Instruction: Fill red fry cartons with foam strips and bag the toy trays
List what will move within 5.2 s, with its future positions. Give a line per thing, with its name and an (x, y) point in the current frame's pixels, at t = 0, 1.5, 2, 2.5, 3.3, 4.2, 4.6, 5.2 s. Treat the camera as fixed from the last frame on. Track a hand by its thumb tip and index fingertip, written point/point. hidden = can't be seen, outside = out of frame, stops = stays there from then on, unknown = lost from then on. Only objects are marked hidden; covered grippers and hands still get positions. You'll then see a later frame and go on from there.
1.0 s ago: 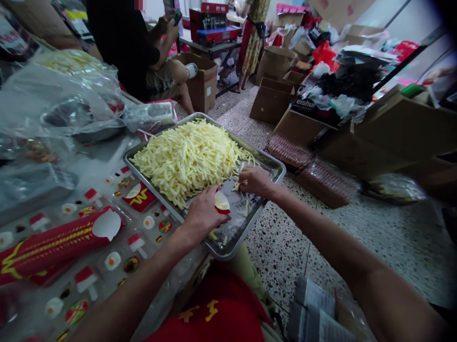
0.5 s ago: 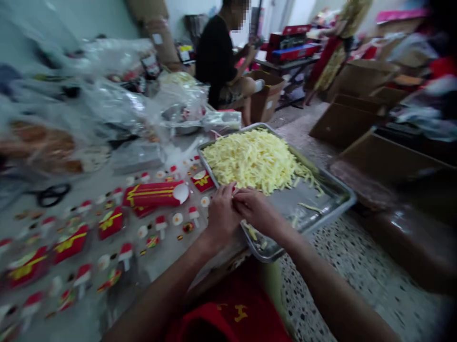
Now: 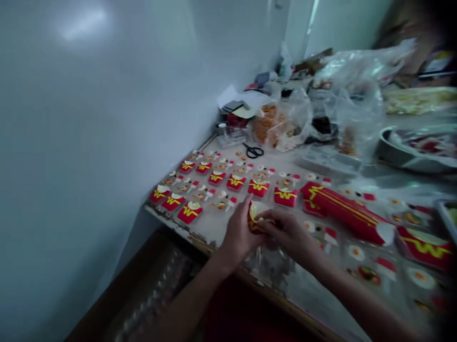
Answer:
red fry carton: (256, 218) (209, 219) (224, 214) (224, 214) hidden hidden hidden hidden
stack of nested red fry cartons: (348, 213) (348, 213) (348, 213) (351, 204) (380, 220) stops
left hand: (271, 233)/(254, 195) (195, 219)/(190, 207) unknown
right hand: (263, 220)/(258, 221) (222, 225)/(219, 225) (396, 246)/(389, 244) (386, 225)/(379, 232) unknown

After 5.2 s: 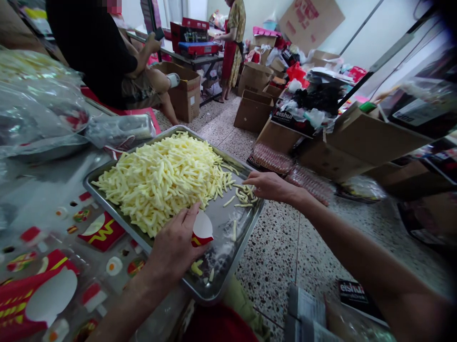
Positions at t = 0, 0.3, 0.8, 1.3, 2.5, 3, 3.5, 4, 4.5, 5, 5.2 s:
red fry carton: (201, 230) (210, 230) (214, 221) (222, 223) (219, 228) (218, 226) (216, 223) (197, 237) (202, 232) (190, 229) (193, 229)
left hand: (205, 238)/(201, 204) (210, 238)/(209, 203) (219, 233)/(212, 199) (224, 235)/(218, 204) (227, 241)/(223, 204) (224, 239)/(216, 203) (215, 225)/(211, 200) (200, 236)/(201, 209) (216, 239)/(202, 206) (207, 237)/(188, 202) (207, 236)/(192, 201)
right hand: (257, 190)/(241, 186) (254, 191)/(239, 192) (255, 184)/(250, 182) (246, 188)/(246, 187) (245, 206)/(232, 197) (240, 202)/(235, 201) (220, 224)/(209, 222) (199, 240)/(193, 249) (241, 188)/(228, 187) (244, 197)/(244, 193) (242, 202)/(241, 201)

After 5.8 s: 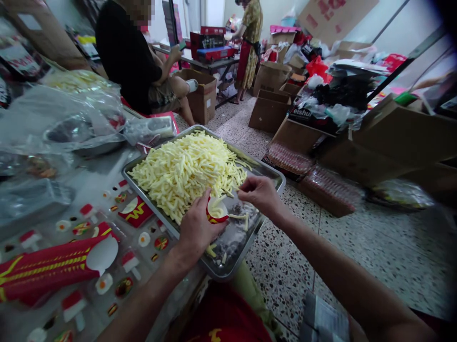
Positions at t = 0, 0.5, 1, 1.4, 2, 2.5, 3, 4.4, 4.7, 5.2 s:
red fry carton: (217, 211) (198, 231) outside hidden outside hidden hidden hidden hidden hidden
red fry carton: hidden hidden hidden hidden hidden hidden (89, 265) (215, 219) (222, 218) (228, 219)
stack of nested red fry cartons: (57, 267) (57, 267) (57, 267) (57, 267) (57, 267) (67, 266) stops
left hand: (226, 219)/(212, 188) (208, 238)/(185, 209) outside/(21, 332) unknown
right hand: (238, 196)/(238, 195) (197, 221)/(198, 218) outside unknown

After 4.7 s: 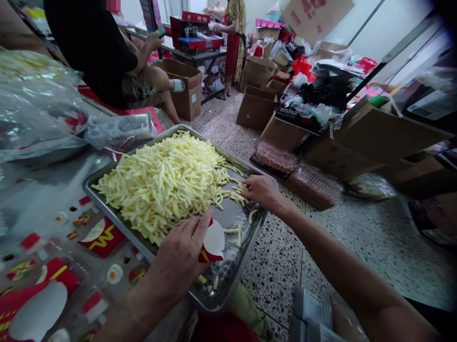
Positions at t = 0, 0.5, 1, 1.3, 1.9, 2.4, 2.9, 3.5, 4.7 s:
red fry carton: (212, 241) (218, 241) (233, 229) (234, 229) (228, 223) (223, 229) (226, 244) (213, 241) (204, 239)
bunch of yellow foam strips: hidden (238, 186) (250, 203) (234, 220) hidden hidden hidden hidden hidden
left hand: (207, 250)/(213, 211) (215, 251)/(218, 212) (237, 240)/(222, 208) (230, 230)/(228, 209) (236, 239)/(225, 204) (228, 243)/(217, 210) (225, 253)/(229, 227) (217, 255)/(213, 216) (212, 253)/(204, 213)
right hand: (243, 192)/(244, 188) (241, 189)/(239, 185) (249, 201)/(246, 196) (236, 226)/(232, 229) (239, 206)/(241, 204) (242, 197)/(246, 198) (226, 255)/(221, 261) (235, 198)/(232, 201) (235, 212)/(239, 217)

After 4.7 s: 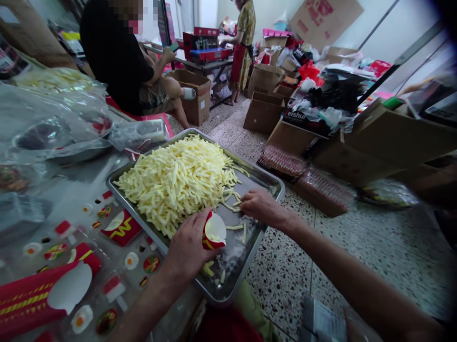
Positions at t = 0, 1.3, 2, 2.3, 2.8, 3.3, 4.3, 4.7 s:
red fry carton: (214, 232) (230, 216) outside hidden hidden hidden hidden hidden
red fry carton: hidden hidden hidden hidden hidden hidden (153, 271) (195, 251)
left hand: (220, 247)/(213, 209) (232, 231)/(223, 197) (131, 310)/(68, 310) outside outside outside (165, 278)/(153, 242) (202, 260)/(195, 223)
right hand: (243, 210)/(246, 215) (250, 206)/(246, 197) outside/(88, 334) outside outside outside (210, 226)/(212, 224) (229, 211)/(229, 212)

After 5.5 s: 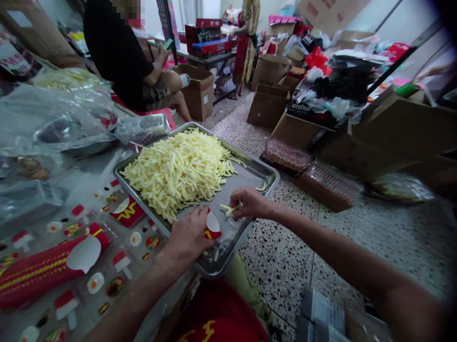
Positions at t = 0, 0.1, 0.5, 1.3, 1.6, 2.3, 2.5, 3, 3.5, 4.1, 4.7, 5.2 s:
red fry carton: (212, 226) (222, 219) (216, 207) (213, 210) (222, 216) (226, 207) (219, 207) (214, 207) (199, 214) outside outside outside
left hand: (213, 237)/(209, 210) (222, 229)/(217, 204) (219, 210)/(216, 191) (218, 222)/(209, 190) (227, 230)/(216, 196) (226, 209)/(224, 197) (223, 212)/(219, 196) (222, 216)/(214, 195) (206, 219)/(198, 208) outside/(49, 326) outside (76, 281)/(71, 240)
right hand: (237, 213)/(235, 212) (229, 208)/(229, 207) (219, 208)/(215, 214) (234, 171)/(235, 171) (242, 180)/(241, 175) (227, 206)/(221, 206) (223, 209)/(218, 212) (239, 180)/(235, 180) (201, 212)/(199, 215) outside outside (65, 269)/(73, 269)

